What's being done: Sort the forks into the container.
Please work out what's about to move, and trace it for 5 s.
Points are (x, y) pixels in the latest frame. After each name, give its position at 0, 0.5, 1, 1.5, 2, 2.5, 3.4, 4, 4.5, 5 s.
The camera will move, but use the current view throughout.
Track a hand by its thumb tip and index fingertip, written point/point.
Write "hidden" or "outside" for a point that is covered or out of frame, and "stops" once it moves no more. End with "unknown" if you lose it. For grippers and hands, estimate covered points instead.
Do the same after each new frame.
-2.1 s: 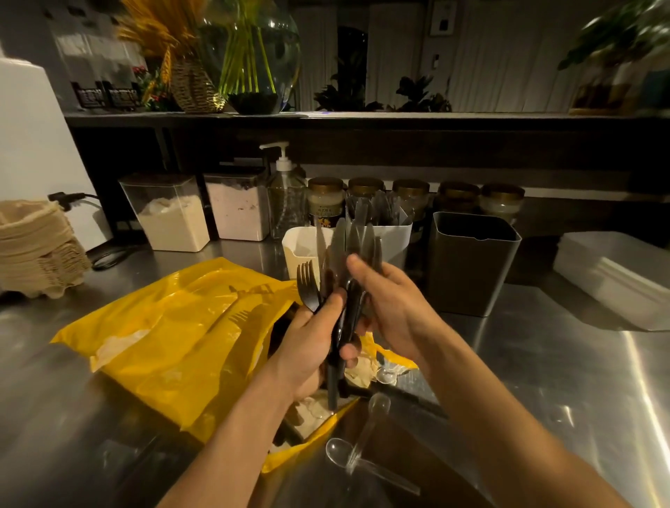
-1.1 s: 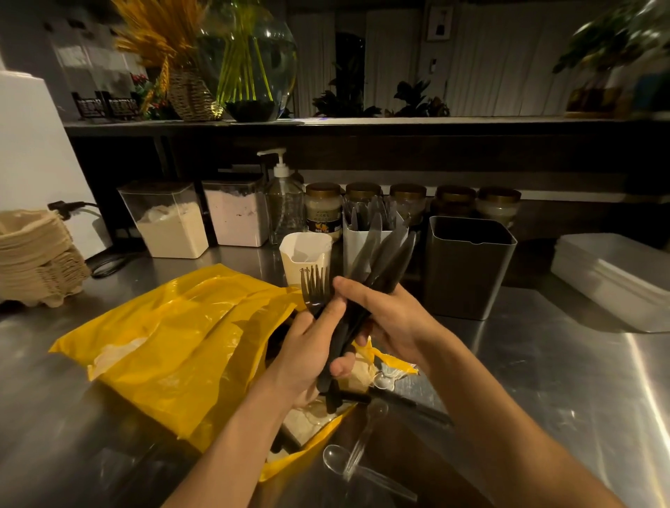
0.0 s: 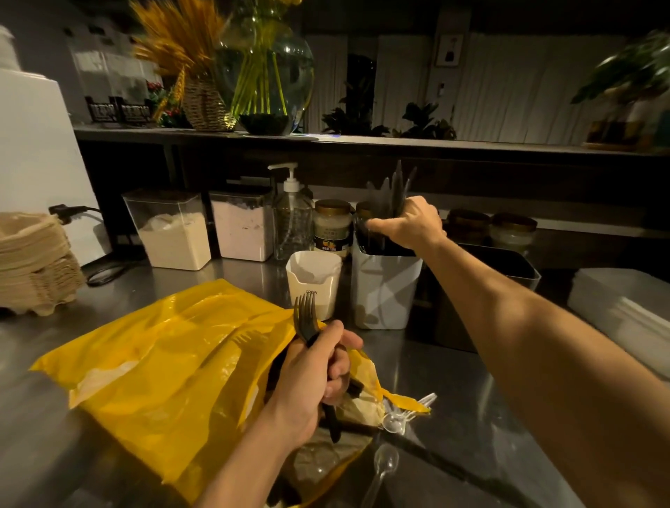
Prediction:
bunch of black plastic knives: (388, 209) (385, 237) (385, 237) (385, 237) (385, 237) (385, 237) hidden hidden hidden hidden
black plastic forks: (315, 351) (321, 352) (335, 356) (380, 327) (520, 214) hidden hidden hidden hidden hidden
clear plastic spoon: (379, 477) (379, 477) (379, 477) (379, 477) (379, 477) (379, 477) (379, 477) (379, 477) (372, 472) (426, 362)
left hand: (339, 326)/(358, 350) (349, 333)/(365, 352) (359, 348)/(372, 367) (368, 340)/(384, 364) (356, 334)/(375, 346) (355, 337)/(372, 356) (376, 384)/(375, 406) (335, 368)/(335, 364) (355, 400)/(369, 394) (373, 373)/(375, 377)
right hand: (362, 220)/(377, 223) (384, 224)/(382, 232) (348, 295)/(343, 311) (378, 324)/(367, 326) (497, 213)/(495, 215) (502, 251)/(520, 232) (413, 379)/(416, 390) (429, 413)/(427, 397) (375, 507)/(374, 483) (430, 381)/(428, 391)

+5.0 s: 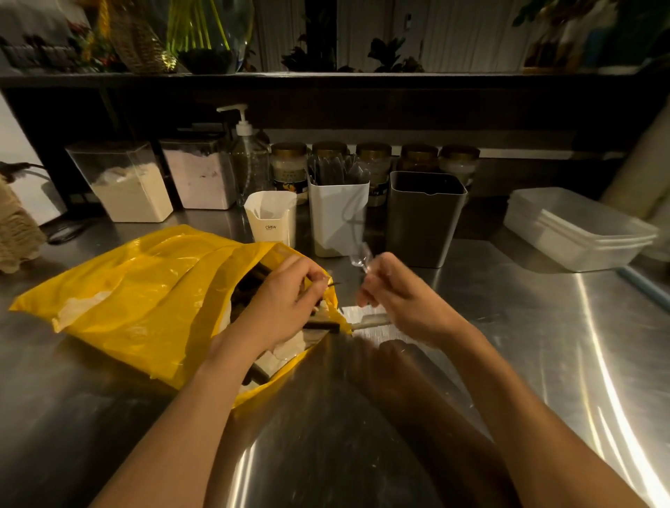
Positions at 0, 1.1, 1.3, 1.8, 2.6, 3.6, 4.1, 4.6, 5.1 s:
clear plastic spoon: (366, 267) (377, 263) (351, 270) (343, 273) (382, 238) hidden hidden hidden hidden
clear plastic spoon: hidden (387, 259) (364, 264) (355, 263) (394, 234) (361, 260) hidden hidden hidden
bunch of clear plastic spoons: hidden (335, 262) (330, 252) (325, 253) (278, 249) (330, 262) (333, 268) (310, 249) (266, 177)
left hand: (323, 281)/(325, 284) (335, 267)/(337, 285) (334, 258)/(346, 260) (330, 259)/(347, 262) (285, 245)/(296, 272) (333, 269)/(352, 276) (343, 284)/(352, 294) (324, 271)/(329, 284) (322, 314)/(302, 308)
right hand: (368, 280)/(367, 288) (363, 258)/(364, 270) (346, 280)/(344, 286) (344, 274)/(336, 279) (382, 254)/(379, 263) (340, 269)/(339, 278) (337, 246)/(325, 242) (288, 261)/(297, 246) (268, 154)/(262, 141)

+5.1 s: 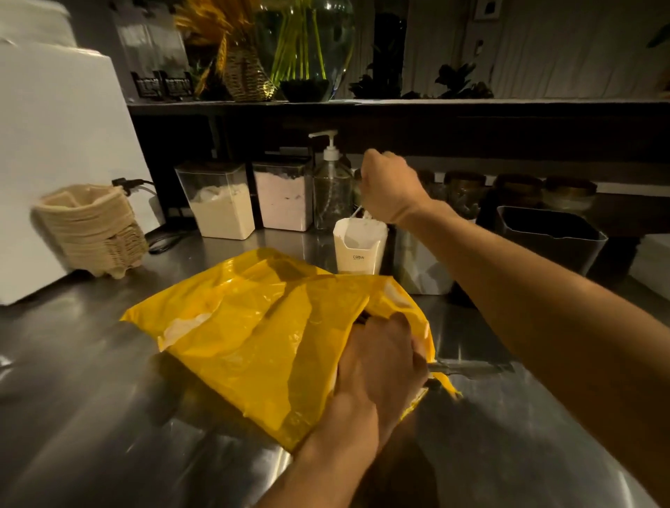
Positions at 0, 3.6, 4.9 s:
yellow plastic bag: (267, 335) (269, 339) (294, 352)
left hand: (421, 368)/(403, 359) (414, 296)/(421, 308) (474, 371)/(470, 356)
right hand: (369, 184)/(364, 170) (420, 344)/(420, 346) (474, 406)/(472, 373)

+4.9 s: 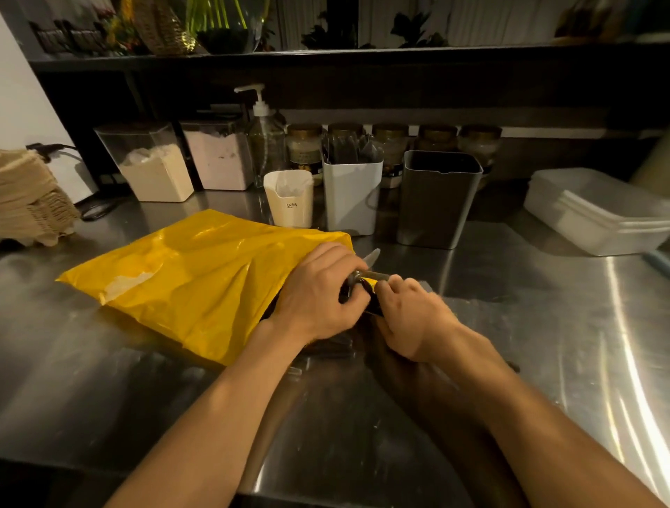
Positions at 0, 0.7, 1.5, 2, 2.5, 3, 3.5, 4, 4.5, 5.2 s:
bunch of black plastic knives and forks: (382, 283) (413, 290) (453, 226) (367, 219) (359, 225) (335, 217) (312, 224) (291, 212) (278, 213) (317, 227)
few black plastic knives: hidden hidden hidden hidden hidden hidden hidden hidden (392, 223) (464, 208)
clear plastic spoon: hidden hidden (443, 375) (443, 375) (443, 375) (443, 375) (443, 375) (427, 349) (413, 325) (415, 375)
left hand: (364, 283)/(364, 273) (381, 326)/(361, 312) (365, 279)/(355, 288) (428, 220)/(409, 215) (395, 217)/(393, 241) (359, 200)/(366, 227) (333, 208)/(329, 242) (313, 196)/(316, 229) (302, 185)/(310, 223) (334, 205)/(344, 242)
right hand: (372, 314)/(375, 291) (423, 299)/(414, 291) (489, 266)/(473, 260) (384, 258)/(375, 216) (361, 296)/(361, 260) (372, 288)/(374, 300) (354, 346)/(351, 298) (373, 308)/(364, 286) (415, 243)/(409, 253) (470, 197)/(437, 196)

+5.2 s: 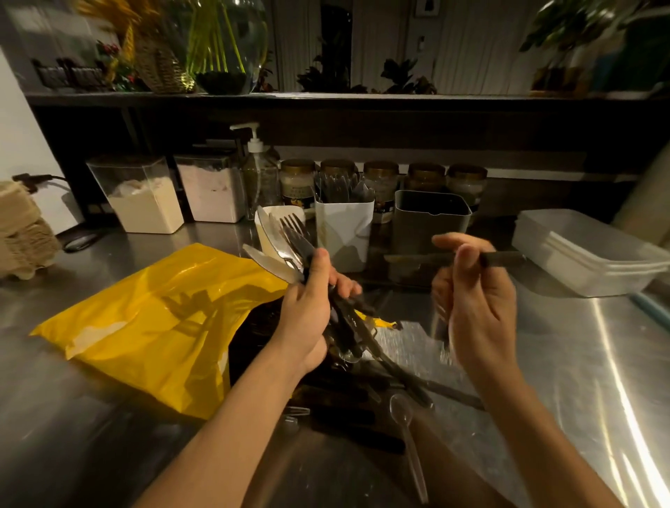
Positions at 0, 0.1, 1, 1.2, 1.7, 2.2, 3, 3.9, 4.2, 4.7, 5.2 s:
bunch of black plastic knives and forks: (307, 270) (312, 269) (350, 282) (357, 284) (354, 286) (353, 280) (332, 273) (313, 261) (310, 263) (329, 268) (340, 276)
few black plastic knives: (455, 259) (443, 286) (418, 263) (409, 260) (434, 264) (472, 264) (421, 233) (339, 142) (336, 186) stops
left hand: (325, 248)/(334, 286) (330, 248)/(339, 286) (365, 277)/(387, 283) (379, 282)/(403, 293) (379, 284)/(390, 289) (365, 273)/(372, 301) (344, 263)/(353, 283) (322, 260)/(332, 276) (322, 259)/(333, 276) (338, 252)/(357, 273) (337, 269)/(367, 291)
right hand: (462, 249)/(429, 244) (446, 264)/(407, 247) (372, 288)/(369, 285) (375, 283)/(370, 288) (399, 272)/(386, 274) (470, 242)/(450, 247) (399, 229)/(385, 238) (318, 144)/(320, 143) (324, 143)/(339, 128) (319, 243)/(317, 264) (349, 255)/(348, 260)

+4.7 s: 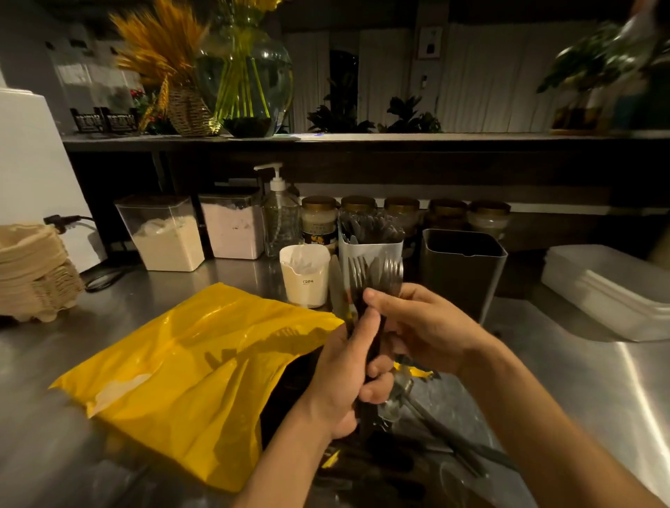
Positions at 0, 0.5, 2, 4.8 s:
left hand: (381, 304)/(399, 324) (377, 319)/(410, 344) (375, 346)/(384, 349) (336, 309)/(346, 329)
right hand: (361, 295)/(355, 314) (390, 305)/(387, 309) (341, 329)/(347, 332) (361, 343)/(355, 336)

